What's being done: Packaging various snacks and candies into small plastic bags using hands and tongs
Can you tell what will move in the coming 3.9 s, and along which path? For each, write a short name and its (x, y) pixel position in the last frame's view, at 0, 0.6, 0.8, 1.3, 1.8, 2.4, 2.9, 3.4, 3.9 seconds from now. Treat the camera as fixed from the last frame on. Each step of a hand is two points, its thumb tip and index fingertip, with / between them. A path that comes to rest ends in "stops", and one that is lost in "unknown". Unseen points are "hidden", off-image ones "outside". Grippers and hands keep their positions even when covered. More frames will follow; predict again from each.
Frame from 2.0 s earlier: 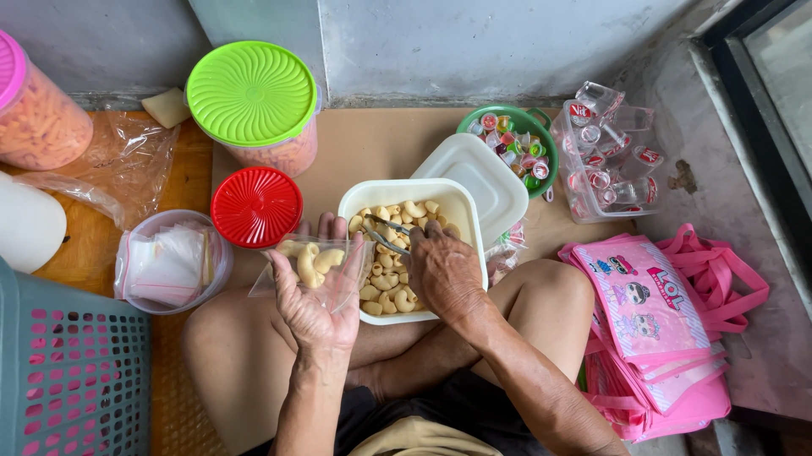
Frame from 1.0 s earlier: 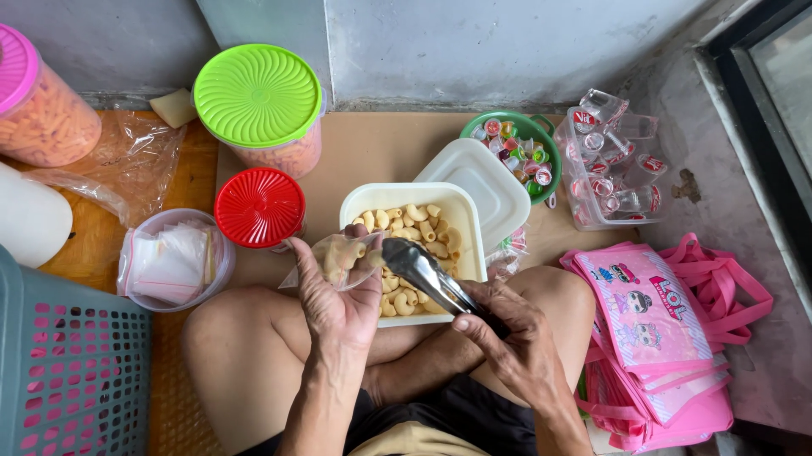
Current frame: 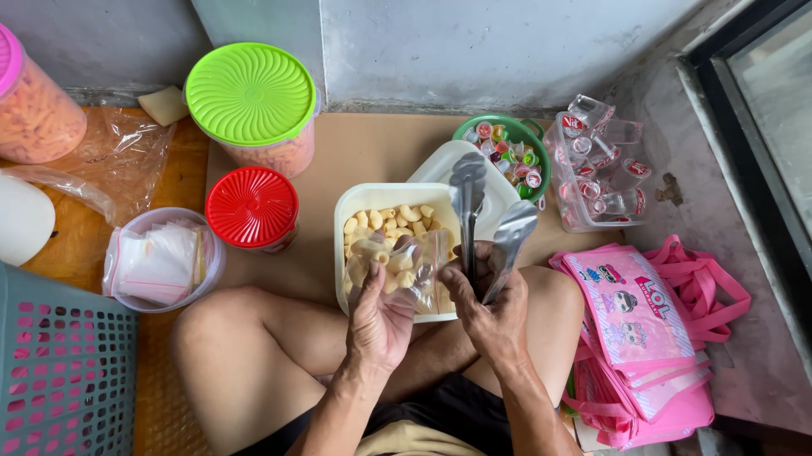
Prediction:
metal tongs: (487, 241) (479, 247) (466, 244) (447, 257) (435, 246) (426, 243) (444, 247) (432, 265) (408, 279)
small clear zip bag of macaroni snacks: (396, 269) (388, 277) (378, 276) (321, 267) (315, 266) (316, 266) (315, 265) (314, 266) (319, 273)
left hand: (381, 257)/(378, 244) (387, 263)/(374, 249) (369, 261)/(370, 238) (292, 247)/(312, 232) (289, 245)/(309, 233) (288, 243)/(310, 232) (276, 239)/(306, 241) (266, 233)/(298, 240) (291, 228)/(317, 247)
right hand: (448, 268)/(460, 253) (439, 282)/(448, 265) (426, 289)/(435, 280) (457, 281)/(473, 253) (451, 263)/(446, 234) (455, 248)/(445, 239) (495, 264)/(480, 231) (486, 291)/(464, 249) (438, 301)/(415, 265)

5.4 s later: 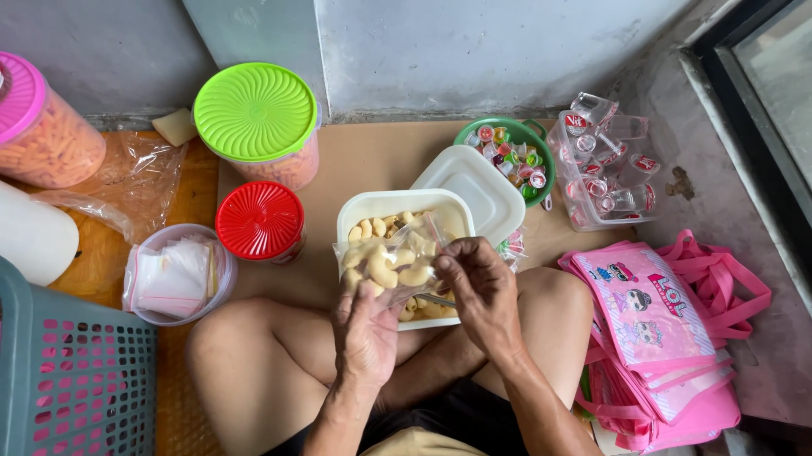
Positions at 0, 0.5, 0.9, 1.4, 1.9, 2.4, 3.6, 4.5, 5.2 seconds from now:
small clear zip bag of macaroni snacks: (393, 262) (421, 262) (427, 285) (447, 290) (453, 300) (447, 326) (449, 347) (471, 360) (550, 241)
left hand: (368, 284)/(373, 249) (416, 301)/(407, 269) (405, 264)/(399, 245) (452, 279)/(409, 227) (450, 290)/(415, 241) (448, 314)/(424, 271) (416, 337)/(391, 286) (440, 357)/(430, 332) (415, 302)/(404, 284)
right hand: (441, 260)/(444, 261) (439, 235)/(440, 221) (430, 262)/(436, 236) (451, 270)/(460, 250) (465, 288)/(477, 268) (465, 312)/(484, 294) (485, 327)/(513, 335) (510, 343)/(533, 335) (574, 209)/(565, 206)

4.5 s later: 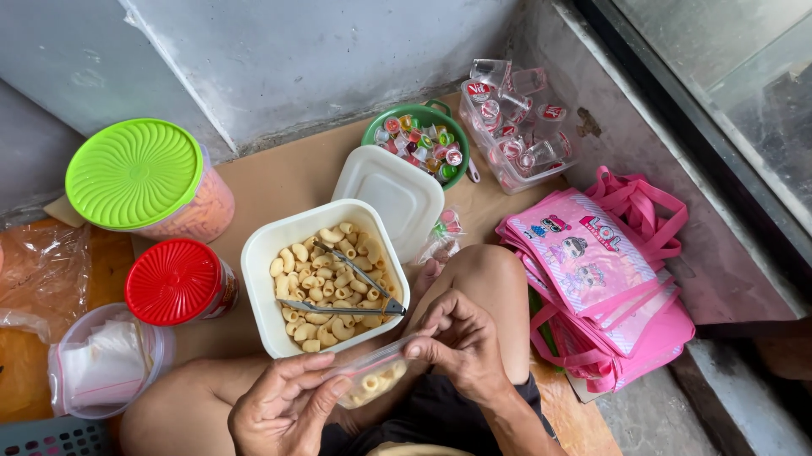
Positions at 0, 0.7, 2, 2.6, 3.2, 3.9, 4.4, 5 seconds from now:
metal tongs: (353, 291) (353, 291) (319, 307) (289, 326) (316, 299) (351, 315) (383, 347) (330, 274)
small clear zip bag of macaroni snacks: (373, 375) (439, 231) (450, 223) stops
white square lid: (392, 196) (392, 196) (444, 137) (342, 284) (317, 276) (317, 274) (322, 269) (314, 270)
left hand: (345, 380)/(331, 358) (314, 330)/(302, 314) (308, 335)/(314, 319) (279, 355)/(283, 341) (289, 336)/(308, 306) (244, 278)/(254, 291) (249, 278)/(255, 292) (251, 302)/(252, 292)
right hand: (407, 347)/(430, 331) (455, 188)/(449, 188) (507, 165)/(511, 151) (423, 272)/(422, 264) (383, 301)/(403, 270) (350, 341)/(381, 279) (394, 293)/(383, 267) (356, 219)/(370, 203)

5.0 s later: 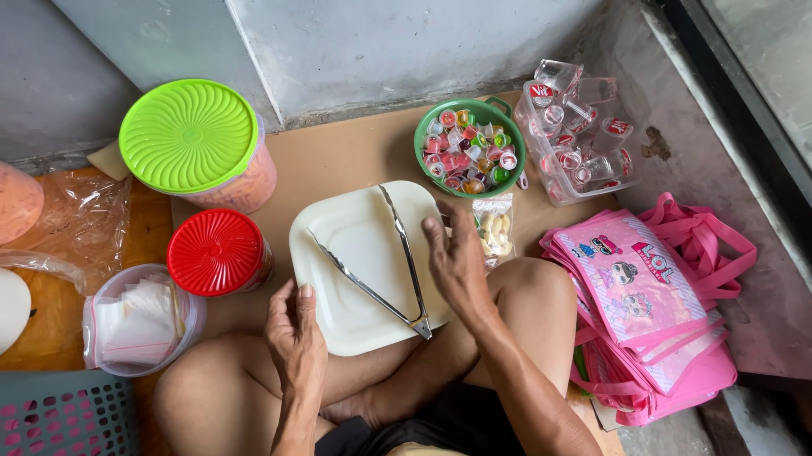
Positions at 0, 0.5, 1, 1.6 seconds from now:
metal tongs: (384, 272) (384, 272) (370, 215) (352, 81)
white square lid: (373, 266) (376, 265) (366, 206) (346, 80)
white square container of macaroni snacks: (373, 271) (375, 271) (366, 220) (349, 102)
left hand: (304, 290)/(302, 277) (305, 289)/(308, 281) (311, 253)/(316, 246) (294, 106)/(301, 115)
right hand: (429, 221)/(438, 203) (431, 211)/(434, 211) (436, 231)/(428, 223) (409, 99)/(412, 111)

